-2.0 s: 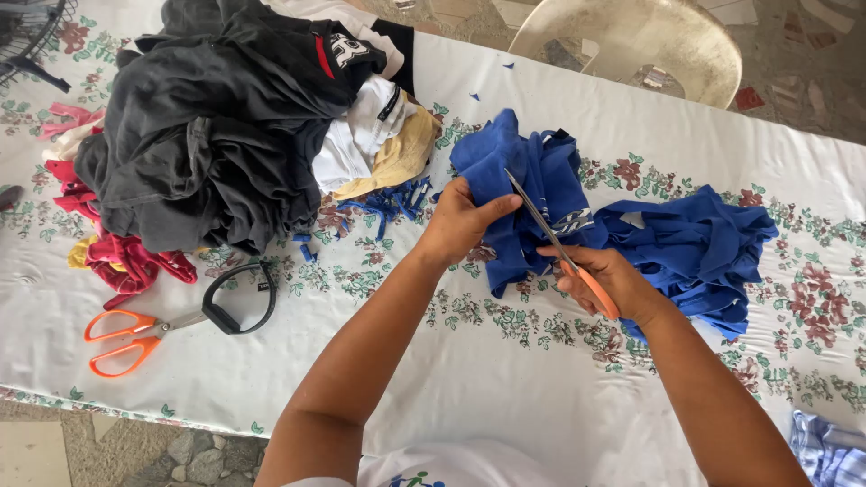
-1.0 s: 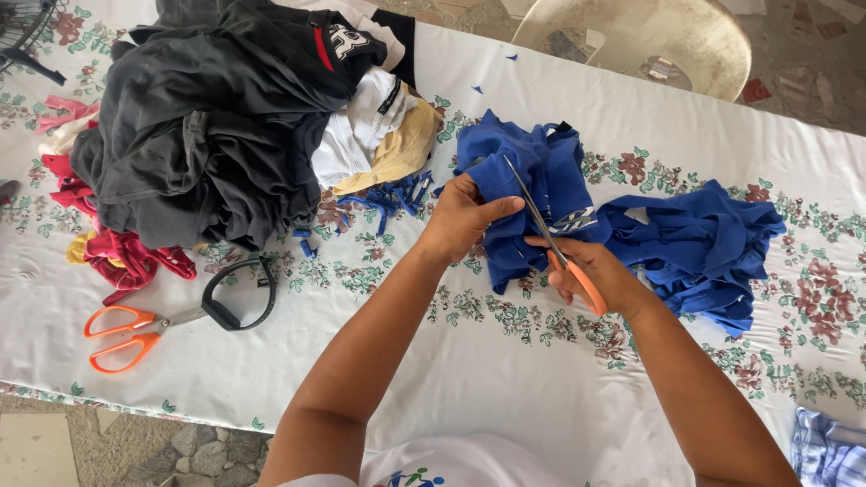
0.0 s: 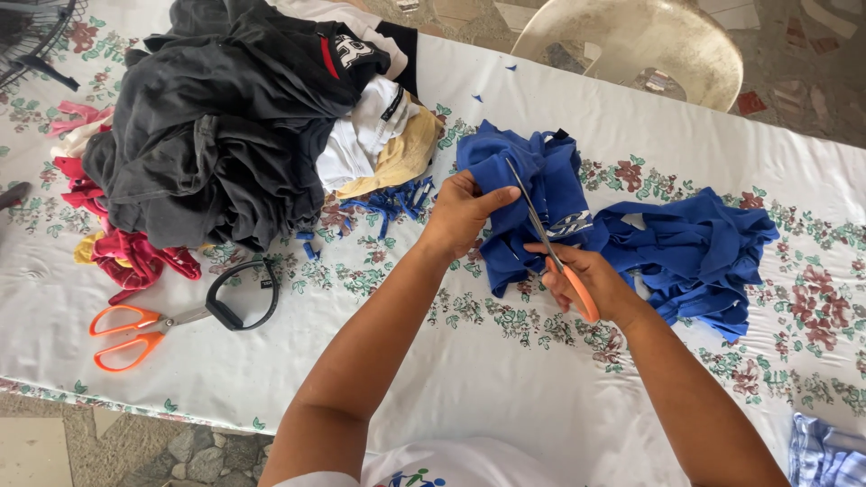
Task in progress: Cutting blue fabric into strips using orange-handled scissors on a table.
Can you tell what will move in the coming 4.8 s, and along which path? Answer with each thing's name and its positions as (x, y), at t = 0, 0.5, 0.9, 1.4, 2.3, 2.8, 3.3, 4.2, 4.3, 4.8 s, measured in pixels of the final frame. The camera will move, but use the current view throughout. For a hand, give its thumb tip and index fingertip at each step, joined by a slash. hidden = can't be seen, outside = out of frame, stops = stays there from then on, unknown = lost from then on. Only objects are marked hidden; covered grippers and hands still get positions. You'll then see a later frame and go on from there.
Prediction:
orange-handled scissors: (552, 253) (544, 250) (539, 250) (541, 248) (536, 249) (535, 253) (535, 251) (545, 254) (570, 254) (584, 170)
blue fabric with white print: (521, 191) (519, 184) (519, 185) (521, 188) (517, 189) (518, 191) (518, 193) (511, 190) (509, 192) (552, 209)
left hand: (515, 190)/(510, 178) (523, 203)/(509, 170) (518, 201)/(505, 158) (524, 214)/(514, 176) (509, 209)/(499, 170) (506, 212)/(496, 172) (502, 195)/(490, 174) (480, 196)/(471, 166) (463, 191)/(459, 169) (542, 266)/(553, 274)
right hand: (541, 281)/(527, 250) (530, 271)/(518, 250) (528, 266)/(515, 252) (528, 268)/(514, 251) (523, 272)/(516, 253) (523, 275)/(514, 253) (525, 273)/(514, 249) (546, 288)/(533, 259) (572, 290)/(562, 269) (568, 208)/(566, 184)

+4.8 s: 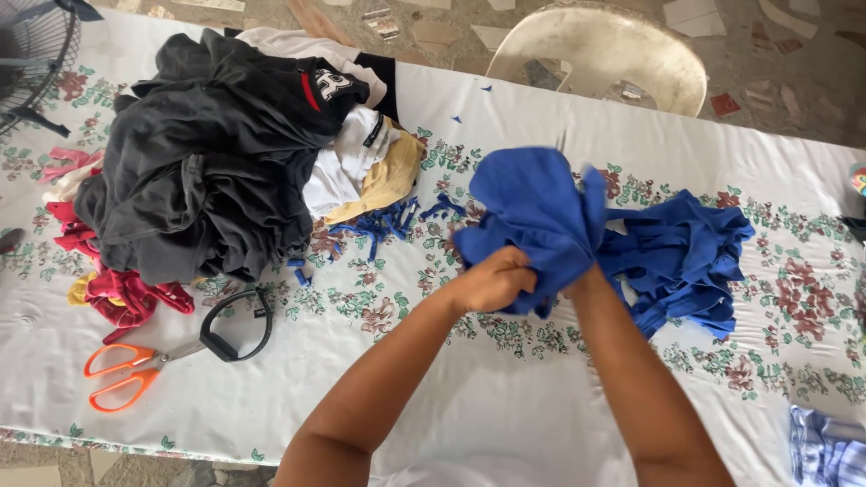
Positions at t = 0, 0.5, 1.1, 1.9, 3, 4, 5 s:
orange-handled scissors: (563, 183) (613, 190) (584, 242) (545, 281) (525, 269) stops
blue fabric with white print: (534, 223) (517, 210) (495, 216) (482, 215) stops
left hand: (529, 280)/(540, 287) (473, 210)/(497, 212) (495, 192)/(503, 203) (470, 158)/(499, 168) (487, 216)/(492, 204) (489, 211)/(484, 207) (504, 246)/(505, 222)
right hand: (550, 220)/(547, 196) (598, 201)/(588, 193) (573, 270)/(569, 226) (552, 312)/(521, 288) (513, 291)/(502, 267) (511, 295)/(505, 270) (515, 298)/(506, 266)

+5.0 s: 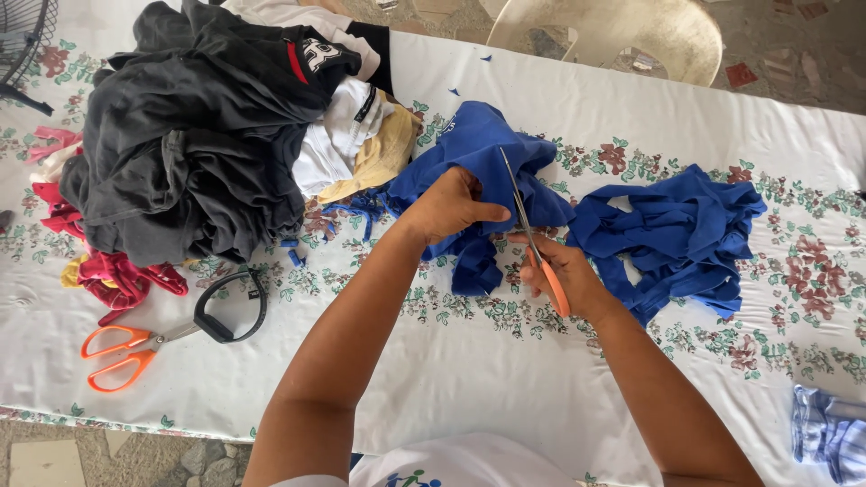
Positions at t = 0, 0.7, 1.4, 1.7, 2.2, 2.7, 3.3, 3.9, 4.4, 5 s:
left hand: (507, 216)/(508, 192) (498, 205)/(502, 178) (494, 198)/(492, 175) (492, 199)/(490, 175) (508, 219)/(498, 193) (501, 212)/(497, 185) (488, 195)/(488, 173) (506, 227)/(504, 203) (492, 209)/(488, 198) (494, 212)/(490, 178)
right hand: (518, 270)/(510, 238) (519, 272)/(505, 245) (523, 275)/(510, 252) (531, 273)/(525, 269) (525, 267)/(511, 238) (529, 268)/(515, 238) (530, 273)/(518, 246) (536, 280)/(518, 248) (542, 284)/(524, 255) (544, 281)/(527, 250)

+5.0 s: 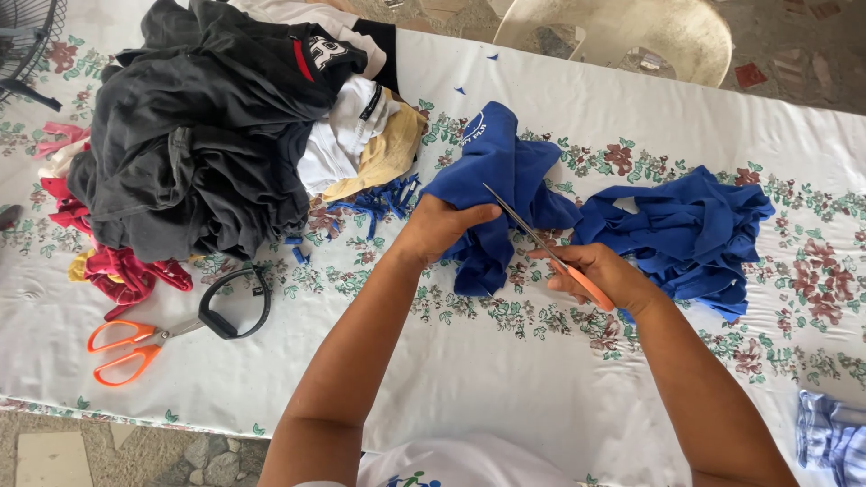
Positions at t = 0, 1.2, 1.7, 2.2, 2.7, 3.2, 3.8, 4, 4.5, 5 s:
left hand: (498, 216)/(494, 183) (496, 219)/(493, 195) (498, 226)/(498, 210) (511, 234)/(513, 195) (515, 232)/(514, 190) (491, 213)/(490, 200) (505, 231)/(502, 179) (487, 212)/(484, 191) (497, 220)/(494, 188) (507, 232)/(502, 199)

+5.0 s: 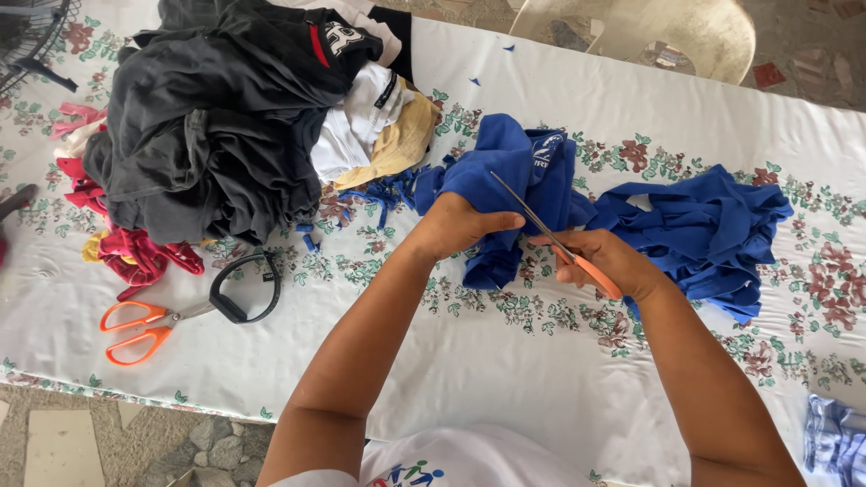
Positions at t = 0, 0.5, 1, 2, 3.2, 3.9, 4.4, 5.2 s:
left hand: (520, 221)/(515, 188) (518, 213)/(516, 180) (509, 210)/(504, 191) (518, 224)/(513, 200) (517, 217)/(509, 189) (510, 207)/(509, 179) (512, 209)/(511, 182) (524, 220)/(510, 209)
right hand: (554, 282)/(532, 242) (553, 276)/(532, 236) (555, 281)/(535, 242) (559, 283)/(537, 246) (558, 283)/(535, 247) (563, 260)/(538, 240) (559, 284)/(536, 245) (558, 277)/(531, 239)

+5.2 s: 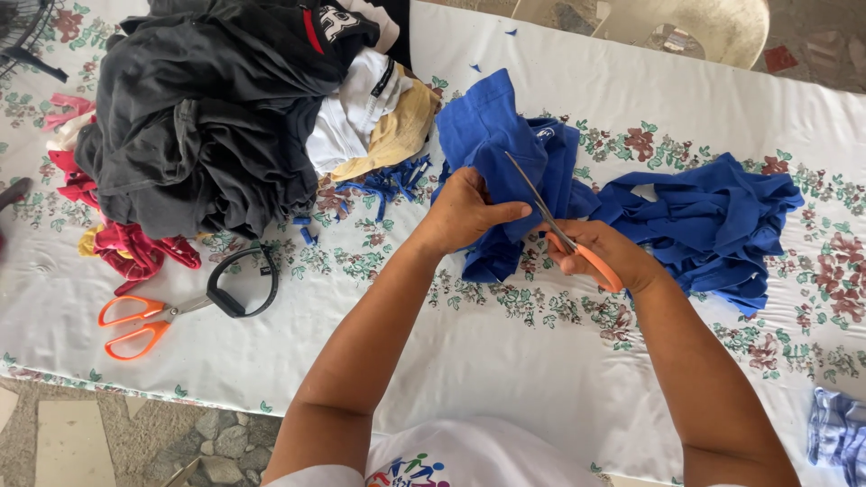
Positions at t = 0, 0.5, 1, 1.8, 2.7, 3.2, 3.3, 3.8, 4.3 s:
blue fabric with white print: (509, 166) (509, 171) (510, 174) (515, 185) stops
left hand: (528, 211)/(513, 199) (522, 208)/(521, 182) (516, 198)/(499, 184) (511, 210)/(495, 194) (524, 210)/(515, 190) (531, 224)/(530, 198) (530, 224)/(530, 198) (530, 231)/(530, 202) (520, 218)/(521, 194)
right hand: (562, 269)/(535, 229) (562, 270)/(537, 237) (555, 269)/(535, 232) (570, 278)/(542, 237) (560, 274)/(540, 232) (565, 276)/(526, 241) (559, 277)/(529, 236) (550, 272)/(525, 242) (537, 259)/(526, 231)

